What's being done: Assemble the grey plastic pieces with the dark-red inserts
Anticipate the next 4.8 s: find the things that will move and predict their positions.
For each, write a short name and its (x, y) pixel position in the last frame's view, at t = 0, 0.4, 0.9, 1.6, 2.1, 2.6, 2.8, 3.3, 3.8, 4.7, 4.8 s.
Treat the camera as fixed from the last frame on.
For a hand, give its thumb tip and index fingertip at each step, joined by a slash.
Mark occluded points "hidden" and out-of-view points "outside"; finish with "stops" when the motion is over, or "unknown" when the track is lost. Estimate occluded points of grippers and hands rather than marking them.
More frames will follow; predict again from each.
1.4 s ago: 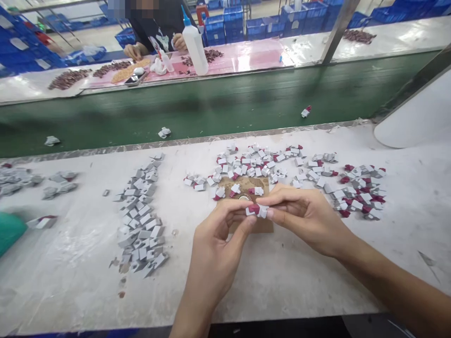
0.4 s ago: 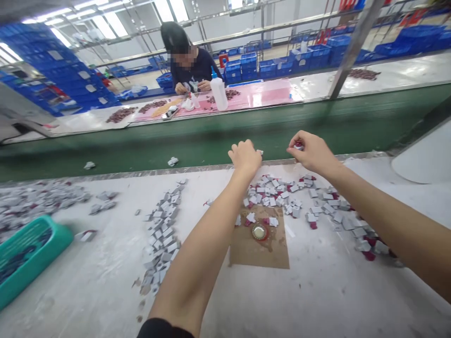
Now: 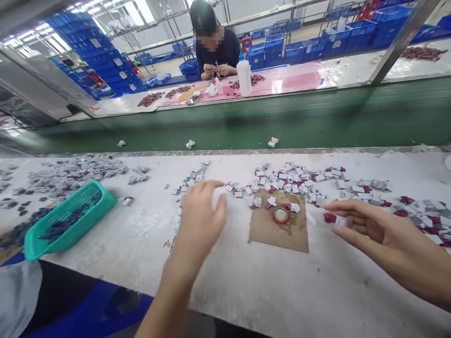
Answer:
grey piece with dark-red insert: (335, 219) (302, 235) (301, 221) (290, 218) (294, 220) (313, 222) (314, 223) (319, 227) (301, 142) (308, 128) (308, 128)
small grey plastic piece: hidden hidden (235, 214) (250, 222) (273, 219) (288, 215) (293, 215) (298, 221) hidden hidden hidden
left hand: (223, 194)/(227, 189) (197, 202)/(197, 194) (235, 214)/(237, 213) (252, 226)/(255, 220) (276, 225)/(276, 216) (295, 219)/(294, 214) (299, 219)/(298, 212) (300, 226)/(307, 222) (280, 149)/(281, 141) (269, 163)/(264, 161) (266, 166)/(263, 163)
right hand: (329, 221)/(321, 215) (307, 235)/(301, 228) (302, 221)/(299, 215) (293, 218)/(286, 211) (295, 217)/(287, 211) (312, 213)/(306, 206) (312, 215)/(307, 208) (307, 225)/(304, 217) (314, 214)/(306, 215) (313, 217)/(306, 229) (310, 218)/(305, 230)

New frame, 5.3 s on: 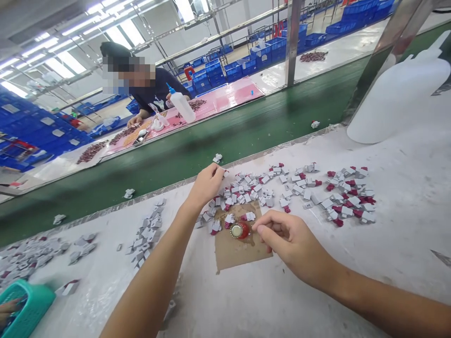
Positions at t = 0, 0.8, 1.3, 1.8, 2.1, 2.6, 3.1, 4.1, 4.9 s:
grey and dark-red assembly: (233, 165) (258, 140) (270, 136) (257, 142) stops
grey piece with dark-red insert: (315, 124) (315, 124) (287, 137) (265, 149) (252, 193) (245, 262) (253, 237) (243, 232) (245, 234)
small grey plastic piece: hidden hidden hidden hidden hidden hidden (161, 304) (223, 249) (234, 239)
left hand: (221, 171)/(222, 176) (262, 145)/(262, 140) (278, 134)/(272, 130) (262, 154)/(269, 148) (252, 195)/(255, 193) (227, 275)/(230, 263) (168, 297)/(170, 287) (227, 253)/(226, 245) (239, 242)/(239, 234)
right hand: (254, 230)/(254, 238) (260, 216)/(252, 212) (277, 128)/(283, 123) (263, 148)/(259, 152) (248, 187)/(256, 191) (248, 263)/(244, 258) (254, 242)/(252, 234) (242, 235)/(242, 229) (242, 236)/(240, 228)

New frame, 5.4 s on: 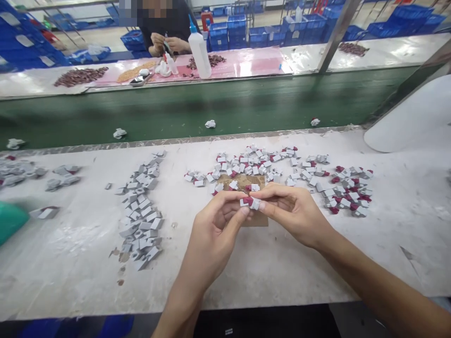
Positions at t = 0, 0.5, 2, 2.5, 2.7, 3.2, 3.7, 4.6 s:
grey piece with dark-red insert: (252, 202) (253, 177) (255, 122) stops
grey piece with dark-red insert: (315, 122) (311, 118) (305, 188) (289, 214) (294, 216) (268, 182) (229, 175) (215, 156)
small grey plastic piece: hidden hidden hidden hidden hidden (199, 190) (218, 189) (237, 185)
left hand: (250, 206)/(250, 200) (260, 176)/(261, 173) (258, 134)/(262, 129) (145, 186)/(148, 178) (149, 184)/(154, 181) (204, 191)/(200, 189) (222, 192)/(220, 188) (244, 186)/(246, 184)
right hand: (252, 204)/(245, 200) (294, 130)/(290, 125) (301, 202)/(296, 198) (293, 222)/(289, 215) (299, 229)/(295, 222) (284, 202)/(282, 197) (253, 198)/(242, 195) (250, 188)/(246, 179)

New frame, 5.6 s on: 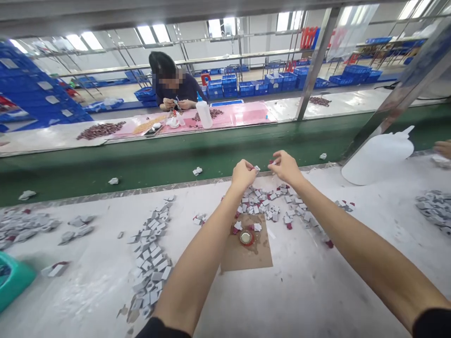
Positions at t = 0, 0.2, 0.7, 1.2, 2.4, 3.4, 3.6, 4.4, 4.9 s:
grey piece with dark-red insert: (256, 169) (260, 163) (237, 171) stops
grey piece with dark-red insert: (275, 161) (281, 194) (295, 244) (306, 253) (254, 237) (253, 231) (252, 233) (236, 170) (241, 167)
small grey plastic piece: hidden hidden hidden hidden (226, 248) (249, 232) (248, 234) hidden hidden
grey piece with dark-red insert: (323, 156) (323, 156) (323, 156) (323, 156) (323, 156) (323, 156) (323, 156) (251, 165) (270, 189)
left hand: (259, 166)/(254, 165) (264, 161)/(257, 160) (250, 178)/(247, 172) (167, 221)/(171, 218) (228, 250)/(228, 246) (255, 235)/(256, 230) (255, 238)/(257, 232) (241, 169)/(236, 166) (245, 165)/(240, 161)
right hand: (262, 163)/(266, 159) (272, 194)/(274, 195) (294, 249)/(288, 241) (307, 263)/(299, 253) (255, 238)/(253, 234) (257, 230)/(252, 225) (257, 234)/(249, 228) (241, 160)/(243, 156) (260, 192)/(263, 187)

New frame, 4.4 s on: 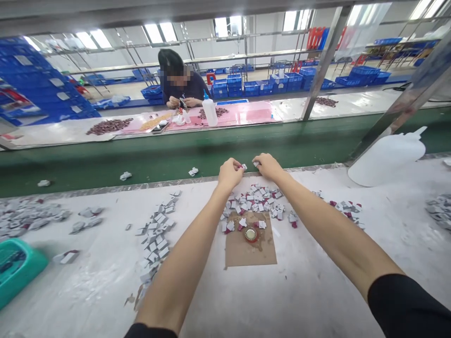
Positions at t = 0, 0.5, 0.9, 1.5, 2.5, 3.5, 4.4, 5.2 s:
grey piece with dark-red insert: (242, 167) (247, 164) (165, 185) stops
grey piece with dark-red insert: (256, 163) (274, 186) (296, 250) (276, 237) (254, 233) (258, 222) (260, 163) (204, 171)
small grey plastic piece: hidden hidden hidden (176, 272) (239, 243) (257, 231) hidden hidden
grey piece with dark-red insert: hidden (338, 158) (338, 158) (338, 158) (338, 158) (338, 158) (281, 175) (305, 254)
left hand: (247, 166)/(242, 164) (252, 162)/(246, 159) (212, 240)/(215, 228) (181, 266)/(183, 263) (240, 246)/(240, 240) (262, 232)/(263, 231) (264, 160)/(259, 158) (178, 225)/(189, 216)
right hand: (247, 157)/(249, 153) (268, 189)/(270, 185) (295, 254)/(293, 248) (276, 243)/(275, 235) (264, 235)/(254, 232) (264, 232)/(256, 227) (272, 175)/(273, 174) (303, 259)/(297, 251)

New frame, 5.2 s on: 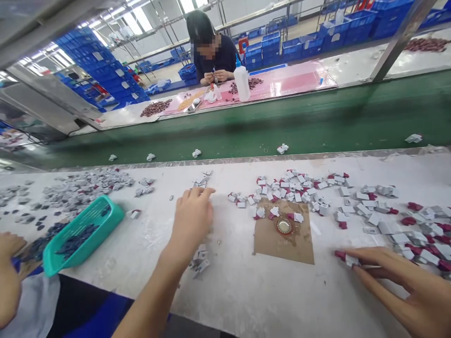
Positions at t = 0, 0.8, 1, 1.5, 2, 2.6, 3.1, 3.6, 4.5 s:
grey piece with dark-red insert: (347, 258) (293, 227) (290, 229) (302, 222) (298, 230) (316, 162) (312, 146) (293, 142) (293, 142)
small grey plastic piece: hidden (242, 229) (248, 230) (283, 224) (290, 228) hidden hidden hidden hidden
grey piece with dark-red insert: (414, 138) (414, 138) (414, 138) (414, 138) (414, 138) (333, 142) (339, 193) (338, 230) (338, 233)
left hand: (208, 204)/(218, 196) (243, 232)/(245, 228) (248, 232)/(251, 231) (292, 227)/(289, 223) (299, 234)/(299, 229) (320, 168)/(324, 163) (321, 139)/(312, 137) (303, 158)/(304, 150) (204, 275)/(198, 267)
right hand: (350, 268)/(340, 254) (303, 230)/(289, 227) (299, 230)/(285, 231) (303, 227)/(297, 219) (300, 235)/(294, 227) (319, 136)/(321, 130) (337, 190)/(331, 189) (340, 231)/(335, 226) (341, 243)/(333, 235)

